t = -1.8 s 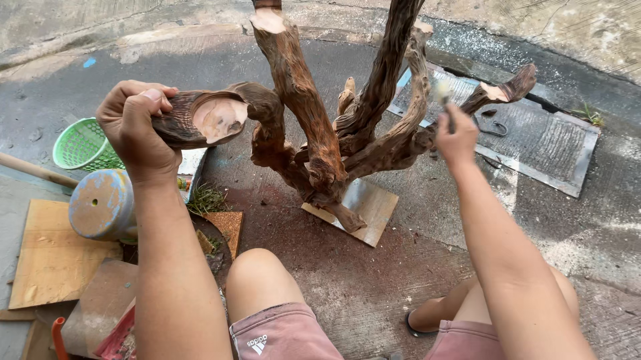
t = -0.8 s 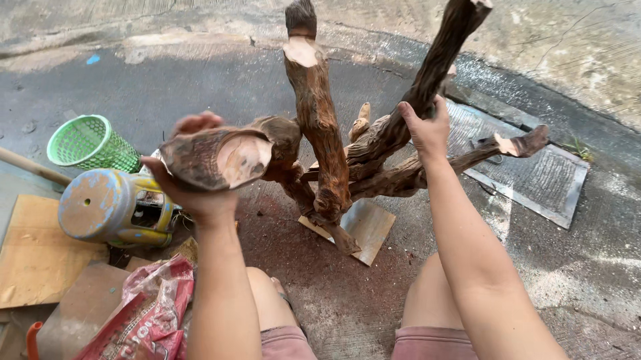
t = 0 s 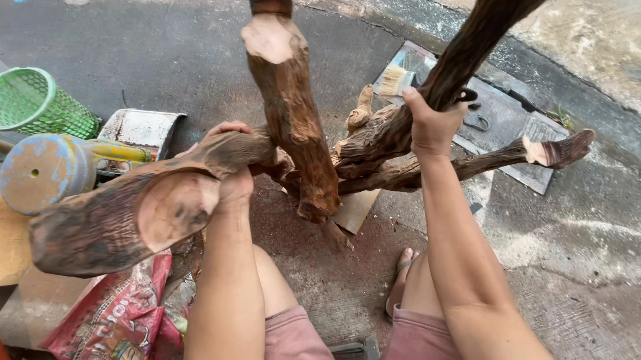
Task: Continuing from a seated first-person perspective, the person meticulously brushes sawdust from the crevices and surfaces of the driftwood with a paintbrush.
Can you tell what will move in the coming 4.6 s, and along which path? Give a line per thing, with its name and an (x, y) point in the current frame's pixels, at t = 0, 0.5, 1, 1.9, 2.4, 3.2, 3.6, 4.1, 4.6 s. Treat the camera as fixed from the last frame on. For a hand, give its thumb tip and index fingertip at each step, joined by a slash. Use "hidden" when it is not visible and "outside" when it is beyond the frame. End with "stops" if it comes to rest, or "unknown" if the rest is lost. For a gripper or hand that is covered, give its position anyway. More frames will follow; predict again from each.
branching driftwood: (335, 170) (343, 185) (323, 185) (314, 176) (331, 167) (344, 153) (347, 150) (342, 147) (346, 125)
black-handled paintbrush: (411, 85) (399, 80) (364, 109) (360, 93) (465, 128) (487, 89) (396, 133) (359, 169) (377, 147)
left hand: (197, 160)/(227, 131) (184, 128)/(217, 114) (173, 155)/(187, 133) (192, 183)/(201, 159) (285, 182)/(274, 180) (334, 180)/(329, 178) (330, 172)/(326, 169) (318, 156)/(316, 150) (309, 154)/(308, 147)
right hand: (403, 91)/(428, 85) (372, 94)/(392, 93) (322, 110)/(344, 107) (327, 106)/(343, 87) (461, 119)/(449, 123) (481, 101)/(479, 93) (399, 156)/(392, 153) (356, 184)/(349, 180) (393, 150)/(381, 148)

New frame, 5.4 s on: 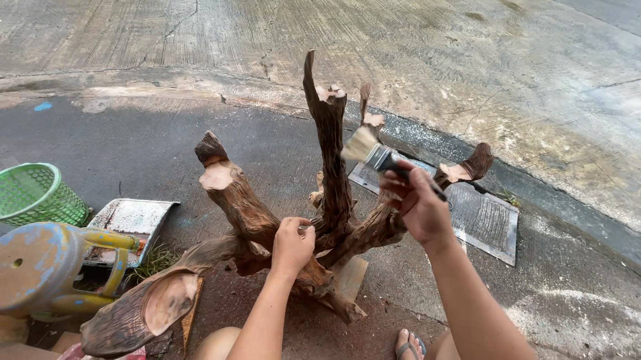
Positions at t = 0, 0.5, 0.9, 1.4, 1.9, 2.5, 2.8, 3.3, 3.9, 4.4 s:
branching driftwood: (333, 225) (334, 223) (336, 226) (335, 224) (341, 225) (337, 232) (339, 226) (338, 222) (336, 214) (338, 210)
black-handled paintbrush: (386, 160) (391, 166) (375, 181) (377, 178) (387, 233) (439, 177) (367, 262) (374, 203) (373, 181) (367, 123)
left hand: (312, 236)/(310, 232) (312, 242)/(310, 239) (314, 242)/(313, 240) (319, 241)/(316, 237) (330, 236)/(323, 226) (327, 239)/(320, 228) (330, 238)/(324, 229) (333, 235)/(328, 227) (331, 225)/(319, 210) (338, 223)/(328, 212)
right hand: (417, 177)/(400, 170) (424, 184)/(406, 174) (390, 190)/(378, 185) (391, 176)/(381, 176) (387, 228)/(384, 229) (443, 186)/(441, 182) (373, 265)/(367, 262) (373, 211)/(372, 211) (373, 190)/(372, 192) (357, 124)/(359, 132)

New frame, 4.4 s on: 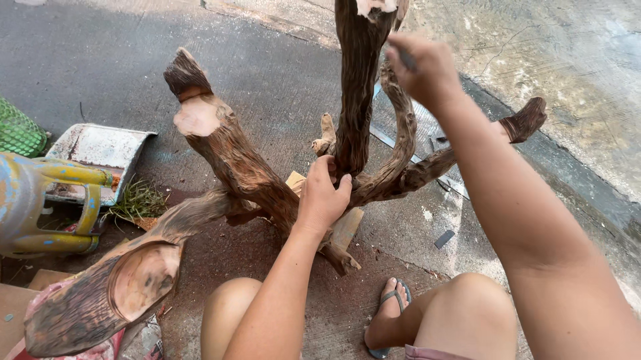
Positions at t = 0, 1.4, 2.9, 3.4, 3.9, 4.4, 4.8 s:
branching driftwood: (350, 165) (366, 182) (367, 178) (371, 180) stops
black-handled paintbrush: (401, 54) (417, 143) (438, 70) (436, 121) (434, 93) (444, 115) (443, 51)
left hand: (348, 181)/(336, 165) (367, 155)/(320, 136) (364, 159)/(326, 142) (363, 158)/(327, 142) (362, 157)/(328, 143) stops
right hand: (387, 55)/(388, 67) (409, 155)/(407, 154) (437, 81)/(430, 80) (427, 125)/(425, 130) (435, 99)/(428, 97) (439, 112)/(442, 127) (441, 44)/(434, 60)

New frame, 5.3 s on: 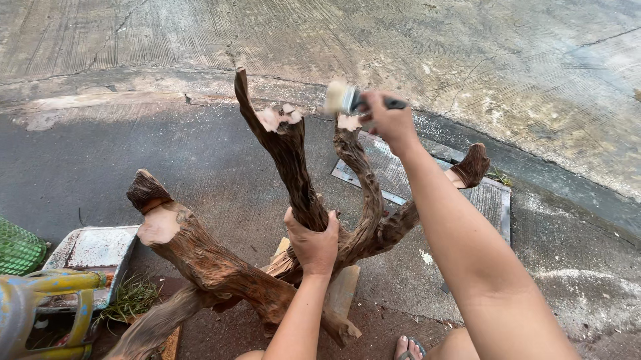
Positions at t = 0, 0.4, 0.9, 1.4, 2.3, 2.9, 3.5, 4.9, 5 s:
branching driftwood: (343, 245) (344, 247) (342, 248) (327, 252) (323, 258) (332, 254) (334, 254) (336, 244) (338, 241)
black-handled paintbrush: (359, 101) (380, 100) (341, 85) (325, 51) (343, 123) (297, 104) (325, 125) (387, 165) (374, 132)
left hand: (334, 223)/(298, 214) (334, 223)/(298, 213) (333, 222)/(297, 214) (322, 241)/(295, 217) (321, 240)/(296, 218) (328, 235)/(294, 210) (327, 230)/(296, 209) stops
right hand: (367, 96)/(360, 102) (371, 99)/(373, 110) (367, 85)/(350, 84) (337, 51)/(329, 53) (334, 118)/(334, 122) (299, 104)/(299, 122) (345, 132)/(333, 131) (383, 163)/(387, 169) (378, 141)/(373, 138)

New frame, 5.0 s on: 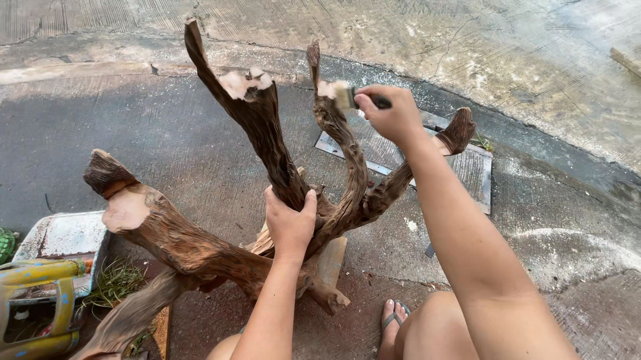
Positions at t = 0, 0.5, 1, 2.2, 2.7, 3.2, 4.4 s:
branching driftwood: (322, 215) (322, 218) (321, 216) (322, 222) (323, 223) (318, 227) (318, 229)
black-handled paintbrush: (357, 98) (383, 114) (341, 86) (341, 94) (375, 202) (367, 209) (376, 220)
right hand: (360, 108)/(355, 105) (372, 118)/(374, 126) (339, 89)/(336, 89) (343, 112)/(335, 105) (373, 204)/(376, 220) (372, 211)/(366, 222) (385, 231)/(376, 223)

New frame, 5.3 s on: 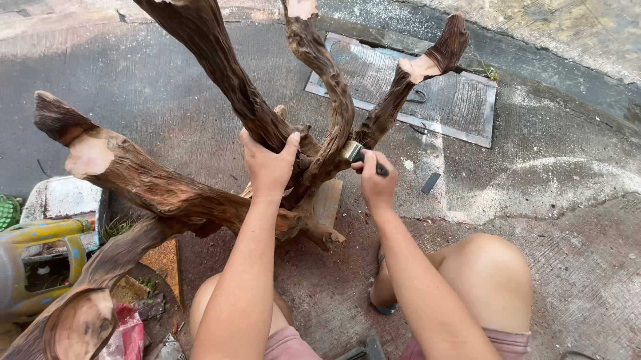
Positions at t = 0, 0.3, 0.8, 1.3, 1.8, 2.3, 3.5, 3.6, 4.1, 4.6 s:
branching driftwood: (302, 165) (299, 168) (289, 178) (283, 181) (288, 176) (278, 166) (273, 189) (276, 190) (275, 193) (277, 188)
black-handled paintbrush: (359, 155) (345, 174) (309, 223) (315, 238) (317, 208) (339, 208) (311, 230) (310, 231) (332, 224) (319, 222)
left hand: (295, 143)/(256, 132) (291, 172)/(251, 147) (286, 230)/(272, 213) (259, 220)/(223, 218) (258, 206)/(226, 226) (232, 173)/(195, 193) (237, 202)/(196, 220) (243, 230)/(192, 231) (309, 252)/(298, 236) (305, 248)/(295, 234)
right hand: (368, 159)/(357, 158) (355, 175)/(345, 176) (306, 228)/(306, 228) (308, 239)/(310, 244) (324, 205)/(323, 206) (332, 206)/(338, 209) (321, 228)/(324, 227) (318, 232)/(321, 229) (349, 223)/(342, 226) (328, 232)/(324, 235)

